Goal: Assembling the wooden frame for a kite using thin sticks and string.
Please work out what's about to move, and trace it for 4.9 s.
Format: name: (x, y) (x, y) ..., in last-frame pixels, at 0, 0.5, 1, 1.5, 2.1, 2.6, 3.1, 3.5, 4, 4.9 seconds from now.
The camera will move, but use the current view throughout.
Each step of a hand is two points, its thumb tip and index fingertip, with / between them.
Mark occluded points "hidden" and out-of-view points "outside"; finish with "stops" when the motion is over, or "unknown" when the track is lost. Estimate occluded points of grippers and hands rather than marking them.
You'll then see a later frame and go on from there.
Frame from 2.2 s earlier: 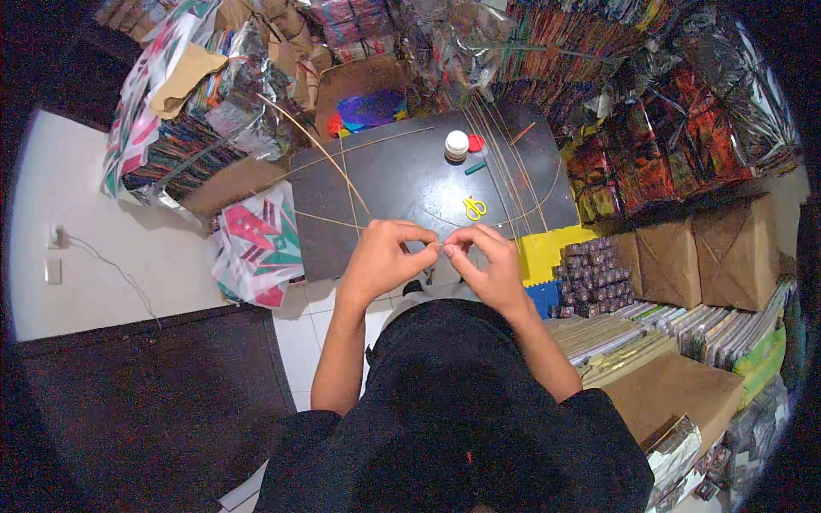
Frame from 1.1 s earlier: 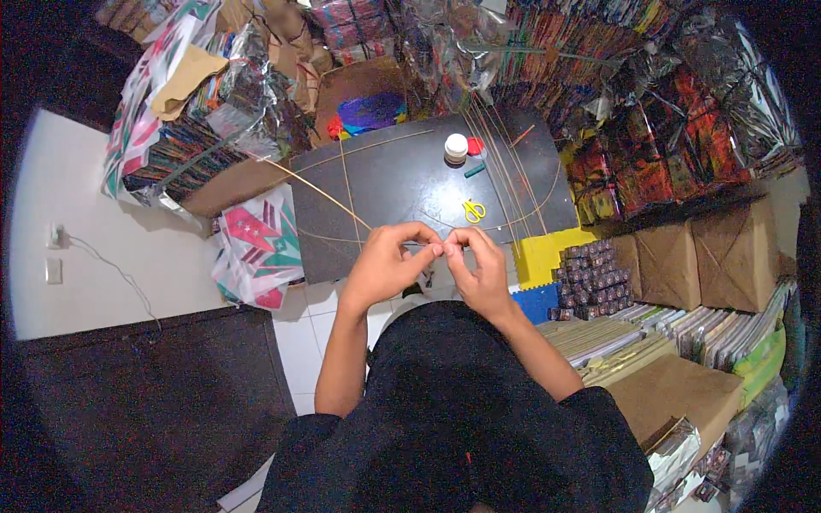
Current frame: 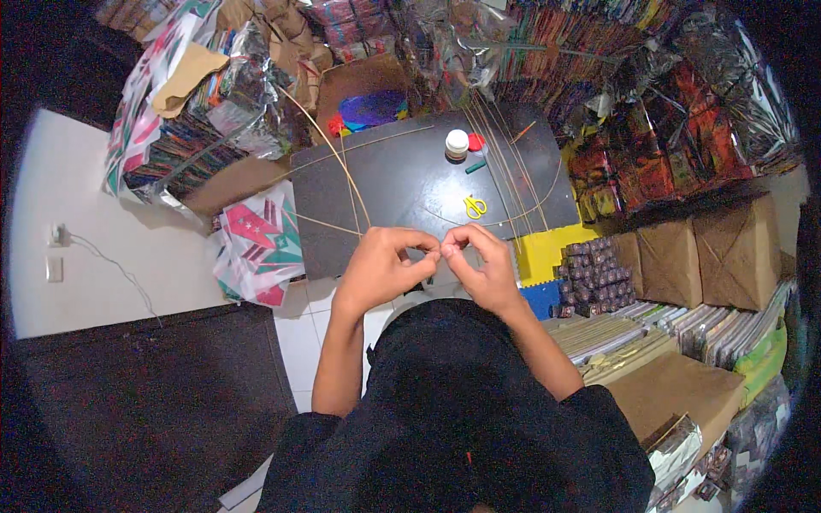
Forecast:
left hand: (434, 258)/(433, 250) (436, 251)/(433, 246) (430, 252)/(426, 245) (433, 263)/(433, 257) (433, 250)/(432, 240) (429, 241)/(430, 235) (425, 235)/(423, 231) (423, 234)/(422, 230) (428, 237)/(425, 232) (433, 240)/(432, 233)
right hand: (447, 250)/(450, 245) (447, 251)/(449, 244) (443, 259)/(447, 249) (444, 259)/(448, 250) (448, 250)/(450, 244) (447, 249)/(451, 244) (452, 243)/(456, 241) (452, 240)/(455, 227) (446, 242)/(449, 239) (447, 240)/(446, 237)

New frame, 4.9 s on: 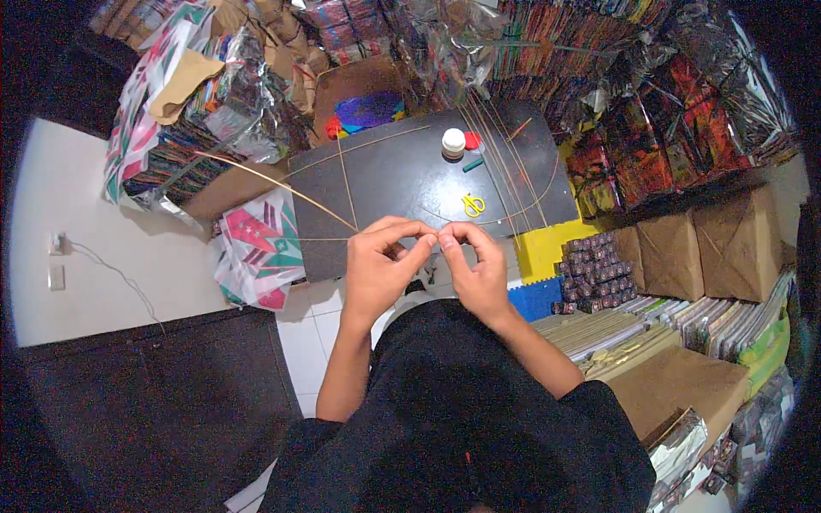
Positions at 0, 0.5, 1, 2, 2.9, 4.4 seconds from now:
left hand: (430, 238)/(429, 231) (439, 243)/(436, 234) (440, 245)/(438, 239) (432, 252)/(444, 235) (437, 244)/(443, 234) (438, 259)/(440, 242)
right hand: (445, 238)/(443, 234) (452, 236)/(452, 235) (453, 244)/(459, 238) (447, 246)/(447, 241) (448, 243)/(448, 244) (455, 250)/(460, 241)

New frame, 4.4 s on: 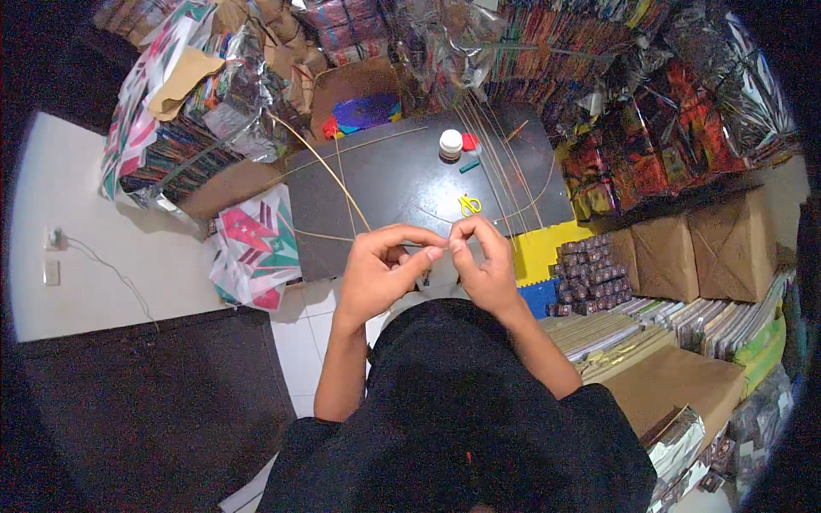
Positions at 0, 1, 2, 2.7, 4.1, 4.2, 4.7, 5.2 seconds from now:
thin bamboo stick kite frame: (366, 230) (377, 222) (394, 226) (390, 212) (364, 240) (363, 239) (348, 223) (345, 229)
left hand: (437, 255)/(439, 238) (433, 259)/(421, 242) (279, 176)/(283, 160) (382, 201)/(395, 187) (373, 236)/(375, 220) (368, 233)/(369, 218) (352, 217)/(348, 201) (348, 222)/(344, 205)
right hand: (453, 247)/(458, 238) (443, 256)/(444, 256) (455, 249)/(456, 256) (453, 231)/(453, 238) (405, 168)/(395, 176) (408, 180)/(399, 188) (416, 224)/(407, 231) (421, 245)/(410, 243)

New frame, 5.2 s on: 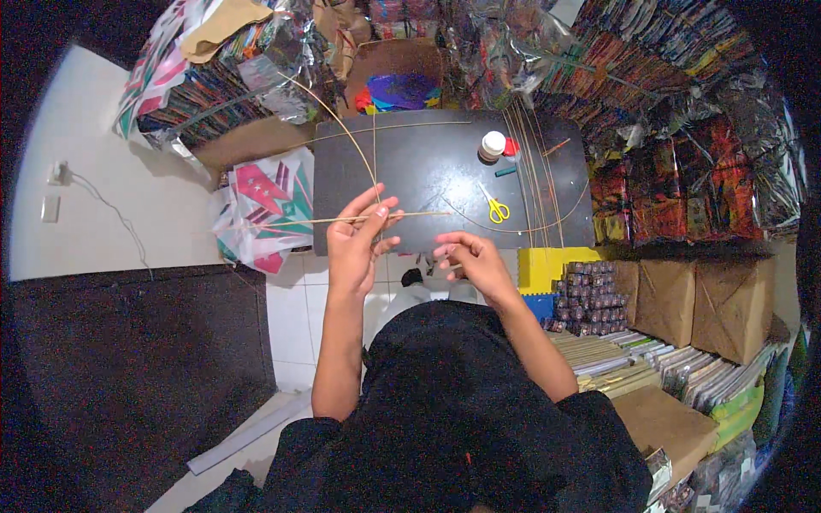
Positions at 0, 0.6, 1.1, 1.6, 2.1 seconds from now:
thin bamboo stick kite frame: (377, 215) (399, 243) (405, 258) (386, 234) (383, 219)
left hand: (383, 209)/(379, 188) (404, 240)/(405, 216) (419, 258)/(422, 235) (395, 229)/(393, 209) (389, 215)/(382, 191)
right hand: (449, 244)/(437, 240) (458, 192)/(452, 176) (427, 164)/(419, 152) (437, 226)/(424, 232) (420, 255)/(409, 259)

